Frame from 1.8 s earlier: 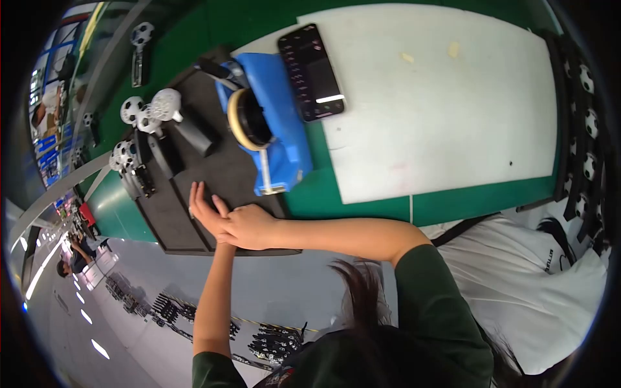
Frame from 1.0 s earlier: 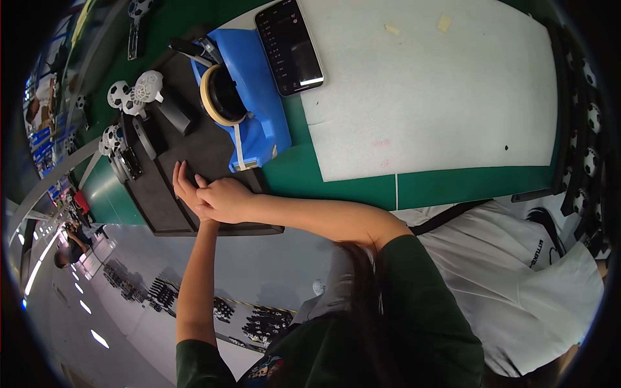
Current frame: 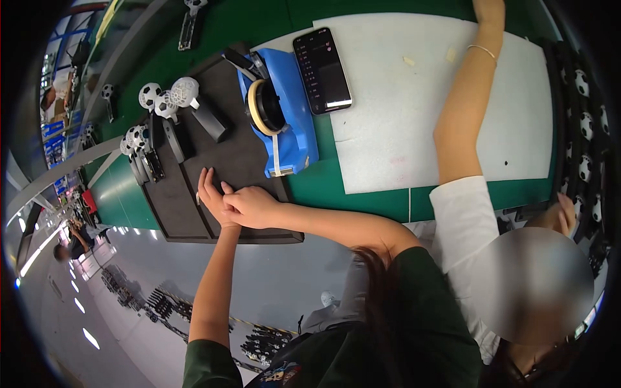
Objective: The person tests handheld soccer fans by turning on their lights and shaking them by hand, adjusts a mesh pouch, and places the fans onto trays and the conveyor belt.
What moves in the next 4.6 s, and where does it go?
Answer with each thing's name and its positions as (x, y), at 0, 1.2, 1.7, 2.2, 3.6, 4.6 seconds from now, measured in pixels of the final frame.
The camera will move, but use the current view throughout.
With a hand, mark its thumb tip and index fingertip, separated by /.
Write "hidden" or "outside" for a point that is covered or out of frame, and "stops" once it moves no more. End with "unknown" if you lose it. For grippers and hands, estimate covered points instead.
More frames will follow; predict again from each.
left hand: (226, 183)/(214, 170) (225, 188)/(208, 176) (227, 187)/(210, 175) (227, 187)/(212, 175) (211, 237)/(197, 228) (162, 283)/(163, 279)
right hand: (230, 213)/(238, 211) (217, 201)/(228, 203) (219, 200)/(230, 196) (219, 200)/(230, 196) (215, 196)/(229, 198) (182, 263)/(187, 260)

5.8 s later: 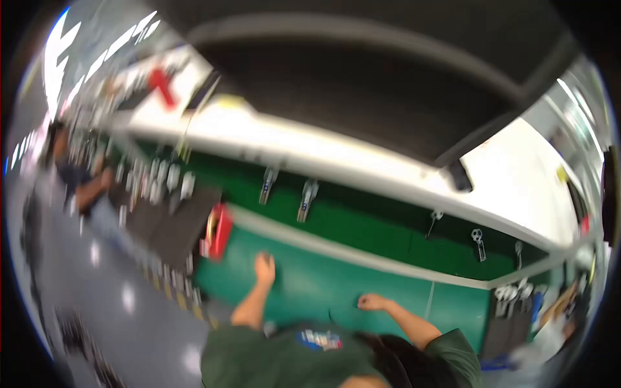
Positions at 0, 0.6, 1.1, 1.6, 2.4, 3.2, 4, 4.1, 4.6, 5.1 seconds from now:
soccer ball handheld fan: (269, 184) (277, 182) (298, 243) (323, 296) (290, 306) (227, 288) (268, 286) (256, 269) (131, 232) (110, 214)
soccer ball handheld fan: (308, 199) (312, 195) (321, 265) (332, 325) (313, 334) (252, 307) (310, 345) (317, 346) (315, 360) (296, 312)
left hand: (271, 257)/(266, 255) (278, 191)/(276, 195) (287, 246)/(291, 253) (306, 305)/(314, 299) (275, 322)/(285, 307) (219, 311)/(230, 292) (256, 305)/(269, 291) (250, 293)/(262, 277) (131, 231)/(148, 222) (130, 213)/(132, 210)
right hand: (356, 307)/(355, 306) (304, 206)/(313, 211) (321, 273)/(313, 273) (319, 334)/(320, 326) (297, 346)/(306, 335) (239, 328)/(251, 312) (284, 353)/(305, 342) (288, 353)/(311, 341) (360, 387)/(360, 335) (319, 306)/(323, 293)

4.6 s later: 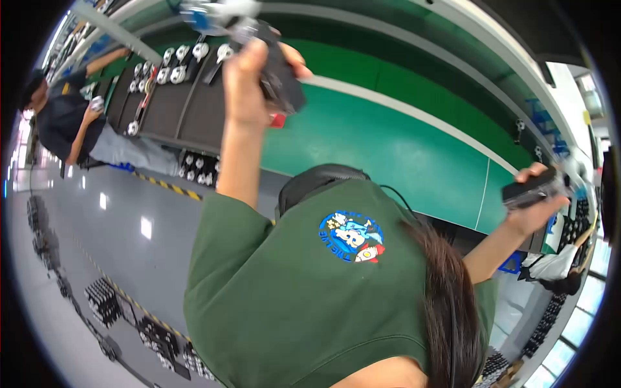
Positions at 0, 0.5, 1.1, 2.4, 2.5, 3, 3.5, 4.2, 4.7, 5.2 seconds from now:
soccer ball handheld fan: (247, 47) (166, 52) (346, 61) stops
soccer ball handheld fan: (543, 186) (542, 118) (398, 90) stops
black mesh pouch: (320, 182) (320, 182) (320, 182) (288, 205) (287, 211) (282, 209) (290, 219) (298, 241) (283, 209) (286, 212)
left hand: (246, 44)/(273, 36) (204, 48)/(205, 45) (326, 71)/(323, 83) (236, 203)/(230, 175) (228, 203)/(226, 173) (237, 196)/(245, 192) (234, 211)/(236, 193) (230, 219)/(230, 196) (240, 178)/(248, 184) (235, 180)/(244, 185)
right hand: (566, 208)/(551, 165) (532, 134)/(521, 127) (372, 95)/(377, 96) (279, 198)/(267, 177) (280, 203)/(266, 184) (277, 197)/(271, 169) (282, 214)/(277, 186) (278, 218)/(266, 189) (274, 179)/(277, 172) (277, 180)/(276, 175)

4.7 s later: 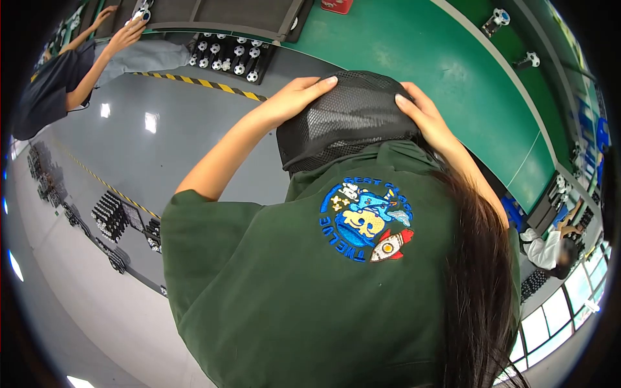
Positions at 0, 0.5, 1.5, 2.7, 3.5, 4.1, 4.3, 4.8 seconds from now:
black mesh pouch: (347, 118) (355, 123) (362, 119) (367, 87) (360, 94) (360, 93) (349, 90) (340, 94)
left hand: (334, 89)/(333, 93) (334, 95)/(333, 98) (338, 95)/(330, 88) (312, 72)/(308, 67) (370, 112)/(361, 91) (360, 122)/(358, 104) (361, 129)/(359, 116) (359, 128)/(362, 113)
right hand: (396, 106)/(390, 92) (403, 112)/(386, 94) (410, 90)/(396, 103) (419, 105)/(418, 90) (403, 102)/(400, 91) (398, 95)/(389, 81) (380, 96)/(372, 76) (381, 99)/(371, 73)

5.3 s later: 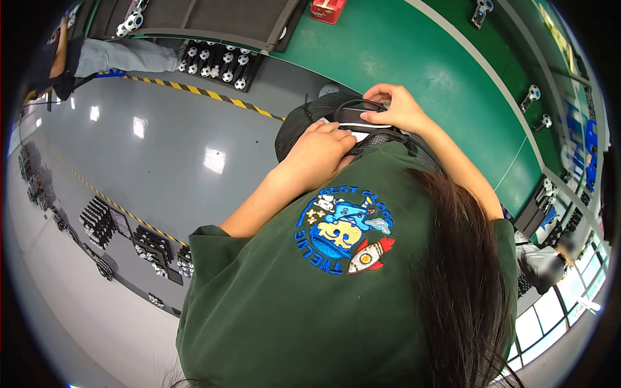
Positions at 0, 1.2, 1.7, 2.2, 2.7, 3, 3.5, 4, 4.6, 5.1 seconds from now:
black mesh pouch: (330, 124) (316, 115) (310, 114) (304, 110) (308, 113) (320, 102) (340, 98) (355, 99) (373, 96) (369, 96)
left hand: (349, 155)/(347, 142) (346, 130)/(347, 112) (341, 136)/(349, 126) (340, 130)/(348, 117) (327, 86)/(336, 86) (338, 80)/(339, 77) (356, 78)/(352, 67) (364, 75)/(363, 65) unknown
right hand: (368, 118)/(368, 97) (359, 121)/(359, 95) (354, 125)/(354, 96) (353, 118)/(356, 93) (353, 113)/(358, 86) (369, 110)/(369, 77) (385, 115)/(392, 79) (396, 117)/(403, 78) (407, 120)/(415, 102) (417, 105)/(420, 95)

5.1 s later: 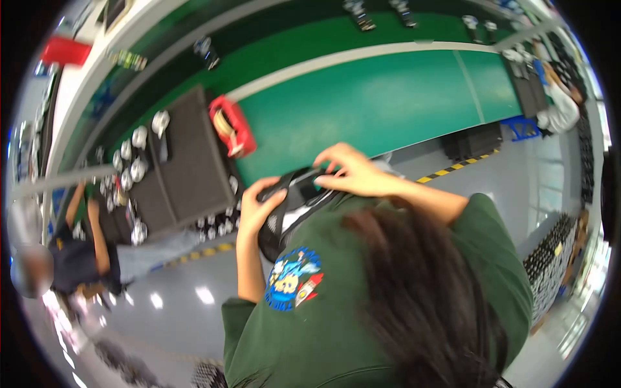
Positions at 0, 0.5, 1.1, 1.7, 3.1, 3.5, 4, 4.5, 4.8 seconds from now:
soccer ball handheld fan: (403, 12) (403, 12) (403, 12) (403, 12) (403, 12) (403, 12) (403, 12) (413, 18) (413, 50)
soccer ball handheld fan: (359, 15) (359, 15) (359, 15) (359, 15) (359, 15) (359, 15) (359, 15) (391, 20) (385, 45)
black mesh pouch: (296, 204) (310, 194) (333, 163) (321, 186) (329, 153) hidden hidden hidden hidden
left hand: (284, 196)/(279, 183) (307, 173)/(300, 174) (294, 198)/(294, 198) (292, 217)/(287, 215) (293, 196)/(277, 204) (330, 137)/(324, 136) (411, 22)/(396, 23) (430, 19)/(423, 20) (425, 35)/(423, 39)
right hand: (323, 180)/(322, 169) (321, 183)/(321, 165) (296, 209)/(296, 199) (297, 193)/(291, 190) (364, 136)/(363, 132) (404, 111)/(403, 107) (458, 29)/(463, 30) (446, 20)/(446, 23) (456, 44)/(450, 44)

